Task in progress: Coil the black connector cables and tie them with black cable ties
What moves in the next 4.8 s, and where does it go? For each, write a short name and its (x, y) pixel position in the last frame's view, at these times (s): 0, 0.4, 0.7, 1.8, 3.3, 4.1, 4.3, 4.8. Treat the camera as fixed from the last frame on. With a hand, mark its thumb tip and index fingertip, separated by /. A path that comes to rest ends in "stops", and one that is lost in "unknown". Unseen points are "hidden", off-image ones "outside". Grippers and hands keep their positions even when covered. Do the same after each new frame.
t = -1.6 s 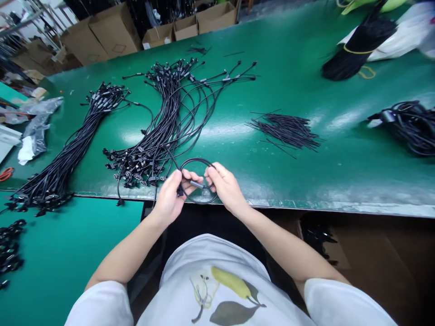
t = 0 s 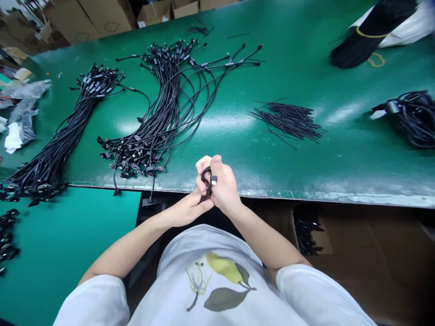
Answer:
black connector cable: (207, 183) (210, 175) (206, 199) (209, 211) (201, 173) (205, 180) (204, 178) (200, 171)
left hand: (216, 202)/(216, 208) (211, 193)/(204, 204) (211, 206)/(208, 208) (215, 201)/(209, 214) (200, 180)/(202, 185) (198, 186)/(210, 181) (200, 187)/(208, 178) (196, 184)/(197, 166)
right hand: (216, 154)/(199, 174) (208, 197)/(205, 188) (209, 208)/(216, 203) (216, 204)/(218, 198) (318, 116)/(312, 118) (199, 193)/(194, 196) (200, 191)/(197, 194) (201, 178)/(201, 187)

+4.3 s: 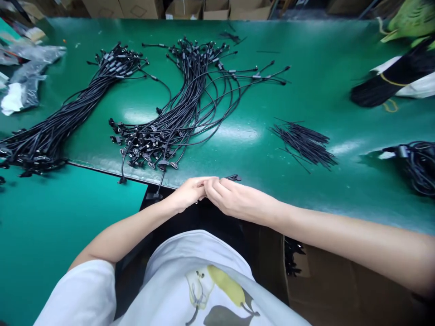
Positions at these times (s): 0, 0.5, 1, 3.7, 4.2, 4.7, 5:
black connector cable: (221, 182) (217, 174) (204, 179) hidden hidden hidden hidden
black connector cable: hidden hidden hidden hidden (95, 173) (171, 132) (188, 186)
left hand: (215, 190)/(222, 182) (210, 186)/(213, 168) (201, 169)/(214, 177) (130, 158)/(124, 149) (70, 174)/(85, 181) (107, 163)/(113, 169) (186, 194)/(192, 197)
right hand: (218, 195)/(211, 197) (219, 182)/(215, 190) (209, 172)/(212, 186) unknown

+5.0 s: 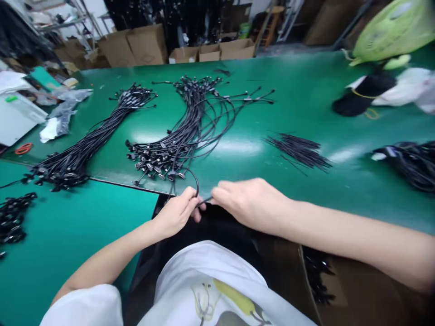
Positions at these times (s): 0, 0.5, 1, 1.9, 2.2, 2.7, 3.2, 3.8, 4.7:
black connector cable: (196, 188) (194, 159) (221, 180) (217, 185) (216, 189) (229, 202) (214, 191) (220, 220) (219, 212)
left hand: (195, 194)/(200, 199) (162, 170)/(172, 165) (211, 182)/(215, 193) (203, 179)/(208, 201) (216, 196)/(213, 209) (227, 201)/(230, 217) (224, 194)/(216, 205) (226, 209)/(235, 222) (226, 201)/(228, 217)
right hand: (217, 197)/(224, 200) (262, 190)/(256, 190) (225, 178)/(225, 175) (236, 167)/(229, 184) (232, 175)/(217, 181) (231, 165)/(226, 178) (227, 184)/(215, 182) (230, 204)/(230, 212) (228, 209)/(232, 208)

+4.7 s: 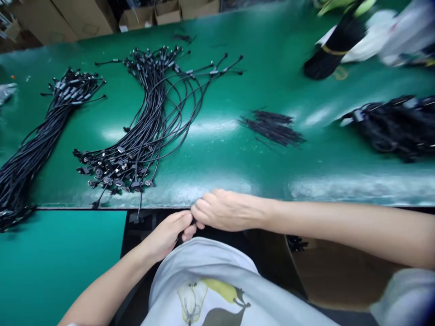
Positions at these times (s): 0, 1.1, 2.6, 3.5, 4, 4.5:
black connector cable: (190, 225) (187, 195) (189, 205) (186, 196) (192, 207) (194, 211)
black cable tie: hidden hidden (292, 124) (177, 201) hidden hidden
left hand: (195, 211)/(201, 226) (185, 196)/(189, 208) (188, 206)/(193, 214) (184, 202)/(194, 196) (193, 217)/(199, 211) (193, 220)/(198, 206)
right hand: (200, 218)/(205, 214) (266, 108)/(261, 110) (301, 123)/(294, 125) (194, 214)/(190, 215) (185, 233)/(187, 221) (186, 226)/(198, 223)

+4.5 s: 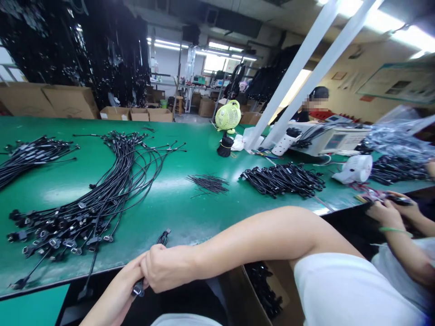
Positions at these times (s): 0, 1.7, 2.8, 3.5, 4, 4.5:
black connector cable: (155, 254) (149, 236) (152, 227) (270, 175) hidden hidden
left hand: (153, 265)/(159, 251) (150, 266)/(154, 269) (150, 244)/(152, 231) unknown
right hand: (146, 270)/(158, 266) (154, 244)/(155, 251) (151, 224)/(145, 221) (265, 170)/(266, 176) (264, 171)/(266, 160) (155, 184)/(148, 179)

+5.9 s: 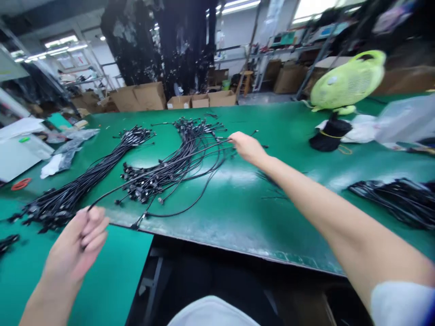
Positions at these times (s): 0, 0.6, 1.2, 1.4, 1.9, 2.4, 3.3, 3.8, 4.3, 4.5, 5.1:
black connector cable: (167, 164) (203, 208) (186, 194) (207, 219) (218, 219) (238, 237) (227, 247) (227, 239) (224, 221) (224, 222) (220, 231)
black cable tie: hidden hidden hidden hidden hidden hidden hidden hidden (307, 194) (277, 197) hidden
left hand: (99, 205)/(103, 217) (177, 230)/(186, 235) (165, 208)/(171, 205) (204, 227)/(211, 231) (209, 218)/(211, 236) (231, 247)/(221, 269) (226, 251)/(226, 260) (226, 240)/(225, 252) (225, 225)/(227, 235) (225, 225)/(227, 227) (216, 235)/(226, 232)
right hand: (233, 137)/(231, 141) (234, 196)/(237, 192) (252, 231)/(249, 236) (225, 252)/(230, 265) (233, 205)/(229, 220) (249, 209)/(230, 220) (233, 249)/(231, 254) (284, 204)/(272, 204) (308, 195)/(304, 194) (279, 204)/(276, 205) (223, 241)/(218, 239)

